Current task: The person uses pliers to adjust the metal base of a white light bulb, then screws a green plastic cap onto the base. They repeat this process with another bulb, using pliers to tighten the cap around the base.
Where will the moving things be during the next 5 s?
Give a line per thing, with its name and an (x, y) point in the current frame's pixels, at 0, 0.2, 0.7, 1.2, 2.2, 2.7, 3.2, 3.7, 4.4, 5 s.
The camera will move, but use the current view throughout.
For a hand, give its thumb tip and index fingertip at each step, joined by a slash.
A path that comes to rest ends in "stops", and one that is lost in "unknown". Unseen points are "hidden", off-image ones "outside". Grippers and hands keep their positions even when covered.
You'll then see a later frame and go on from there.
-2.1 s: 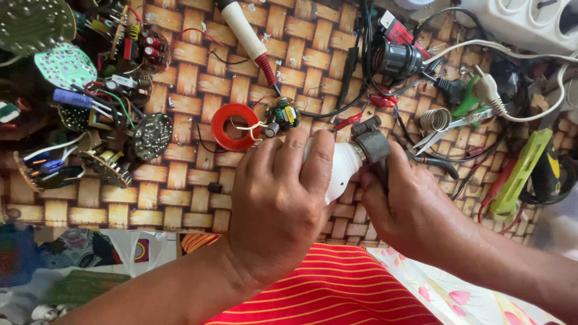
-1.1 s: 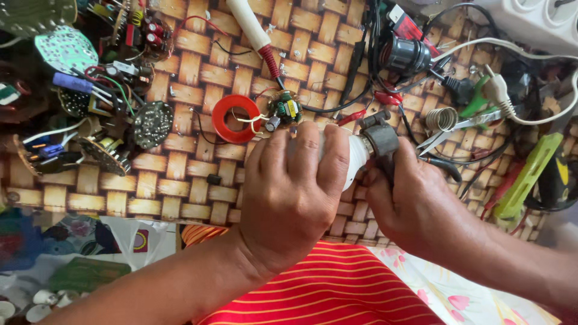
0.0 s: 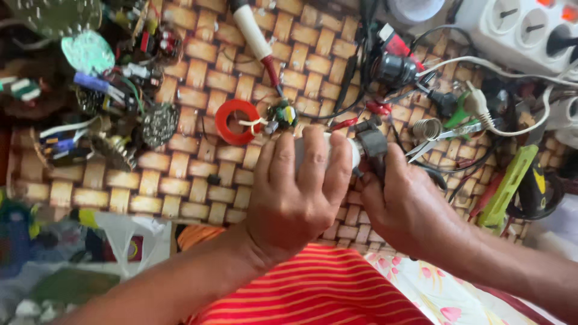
white light bulb: (323, 155) (326, 155) (325, 151) (320, 153) (317, 175) (315, 170) (315, 172) (325, 168) (328, 168) (330, 172)
left hand: (346, 144)/(339, 136) (346, 150)/(351, 141) (341, 149)/(358, 135) (351, 167)/(356, 138) (346, 206)/(341, 142) (345, 205)/(327, 142) (339, 198)/(317, 139) (339, 196)/(316, 139) (339, 197)/(316, 151) (336, 198)/(315, 152)
right hand: (371, 179)/(379, 172) (367, 178)/(379, 168) (378, 180)/(385, 105) (375, 176)/(386, 110) (380, 190)/(368, 120) (366, 179)/(366, 158) (363, 169)/(364, 146) (366, 178)/(376, 174) (367, 182)/(375, 174) (368, 184)/(379, 178)

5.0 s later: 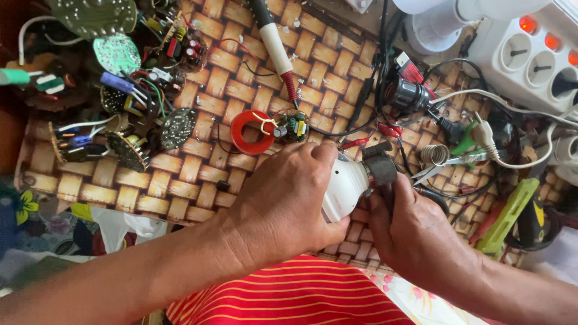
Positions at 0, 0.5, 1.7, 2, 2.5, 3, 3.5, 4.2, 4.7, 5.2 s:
white light bulb: (340, 188) (336, 190) (321, 196) (322, 196) (327, 193) (336, 182) (356, 176) (341, 164) (335, 180) (338, 213)
dark metal crimping pliers: (387, 190) (383, 184) (378, 196) (377, 193) (373, 184) (370, 179) (371, 181) (379, 169) (367, 184) (378, 200)
left hand: (343, 214)/(328, 167) (348, 236)/(330, 170) (339, 214)/(321, 159) (341, 225)/(325, 161) (337, 211)/(331, 158) (343, 189)/(333, 141) (350, 152)/(350, 145) (367, 175)/(360, 130) (360, 193)/(354, 154) (366, 235)/(356, 173)
right hand: (374, 202)/(385, 197) (374, 195)/(383, 188) (369, 209)/(378, 209) (366, 203)/(376, 206) (363, 194)/(367, 193) (356, 191)/(368, 182) (362, 190)/(370, 193) (381, 182)/(382, 174) (379, 206)/(387, 141) (380, 220)/(386, 158)

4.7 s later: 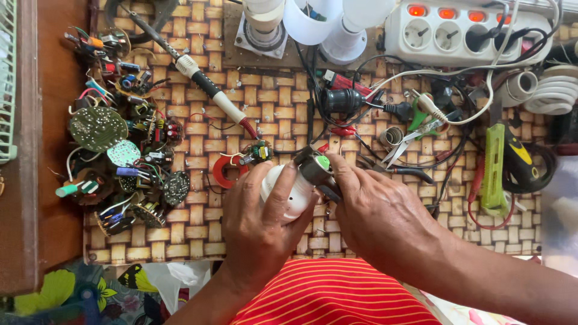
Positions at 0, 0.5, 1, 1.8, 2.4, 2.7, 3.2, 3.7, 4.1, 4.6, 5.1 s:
white light bulb: (289, 190) (298, 214) (294, 210) (292, 200) (294, 199) (296, 198) (294, 196) (290, 193) (291, 193) (298, 191) (301, 190)
dark metal crimping pliers: (330, 185) (340, 195) (337, 191) (336, 181) (338, 182) (342, 182) (340, 182) (338, 182) (343, 183) stops
left hand: (315, 194)/(292, 168) (329, 224)/(298, 180) (325, 230)/(299, 179) (314, 208)/(292, 168) (312, 208)/(286, 169) (313, 207)/(288, 162) (310, 207)/(293, 164) (308, 208)/(290, 160) (305, 206)/(289, 161) (311, 206)/(290, 160) (311, 209)/(293, 164)
right hand: (347, 199)/(331, 147) (348, 210)/(335, 160) (341, 203)/(330, 169) (334, 189)/(334, 172) (334, 191)/(343, 183) (336, 195)/(347, 186) (334, 194)/(337, 183) (333, 195)/(329, 178) (334, 193)/(337, 180) (340, 193)/(345, 177) (339, 193)/(344, 174)

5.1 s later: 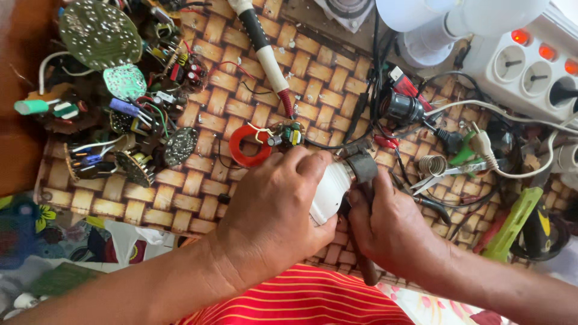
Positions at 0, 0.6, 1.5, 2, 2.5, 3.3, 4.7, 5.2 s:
white light bulb: (329, 191) (331, 184) (336, 178) (339, 177) (334, 202) (326, 210) (319, 196) (324, 193)
dark metal crimping pliers: (366, 189) (364, 183) (363, 178) (365, 174) (381, 189) (373, 198) (359, 191) (359, 188)
left hand: (332, 215)/(331, 159) (332, 208)/(325, 165) (333, 203)/(324, 168) (326, 203)/(323, 169) (344, 244)/(349, 163) (343, 228)/(338, 176) (338, 219)/(315, 160) (329, 207)/(321, 158)
right hand: (356, 202)/(367, 182) (353, 196)/(366, 184) (353, 192)/(367, 184) (351, 190)/(364, 183) (379, 196)/(383, 162) (374, 207)/(376, 162) (351, 200)/(359, 195) (350, 198)/(361, 197)

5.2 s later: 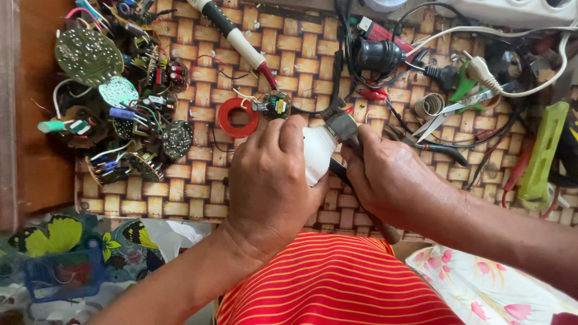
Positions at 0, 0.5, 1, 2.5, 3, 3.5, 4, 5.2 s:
white light bulb: (314, 153) (318, 151) (321, 151) (319, 147) (305, 160) (300, 163) (295, 162) (295, 163)
left hand: (325, 168)/(300, 119) (326, 163)/(302, 122) (320, 168)/(300, 120) (325, 161)/(304, 110) (330, 175)/(298, 123) (321, 177)/(286, 133) (306, 180)/(295, 156) (315, 185)/(314, 173)
right hand: (346, 157)/(359, 154) (346, 159)/(354, 150) (348, 159)/(355, 148) (351, 155)/(357, 143) (344, 152)/(348, 131) (359, 162)/(358, 140) (357, 165)/(354, 125) (350, 160)/(349, 119)

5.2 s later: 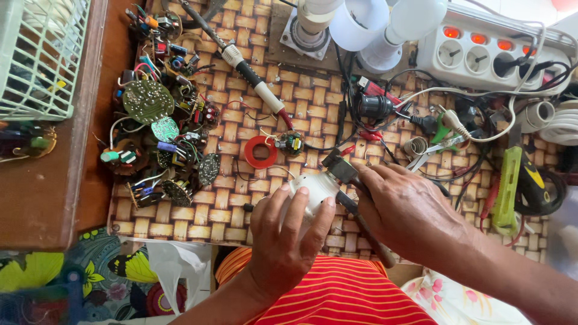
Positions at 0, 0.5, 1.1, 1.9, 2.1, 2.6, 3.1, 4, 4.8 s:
white light bulb: (313, 194) (316, 193) (320, 189) (331, 181) (334, 178) (329, 180) (329, 190) (329, 234) (344, 241)
dark metal crimping pliers: (356, 185) (355, 184) (348, 182) (347, 180) (348, 177) (357, 179) (365, 177) (381, 223) (381, 223)
left hand: (329, 213)/(331, 203) (328, 211)/(326, 193) (336, 205)/(307, 160) (321, 170)/(318, 155) (322, 164)/(316, 157) (334, 181)/(338, 156) (353, 196)/(340, 159) (345, 237)/(340, 183) (353, 253)/(357, 194)
right hand: (356, 193)/(353, 159) (356, 191)/(354, 164) (347, 190)/(350, 189) (345, 188)/(357, 187) (348, 188)/(354, 185) (358, 189)/(363, 184) (374, 192)/(368, 150) (376, 195)/(338, 170) (381, 201)/(350, 190)

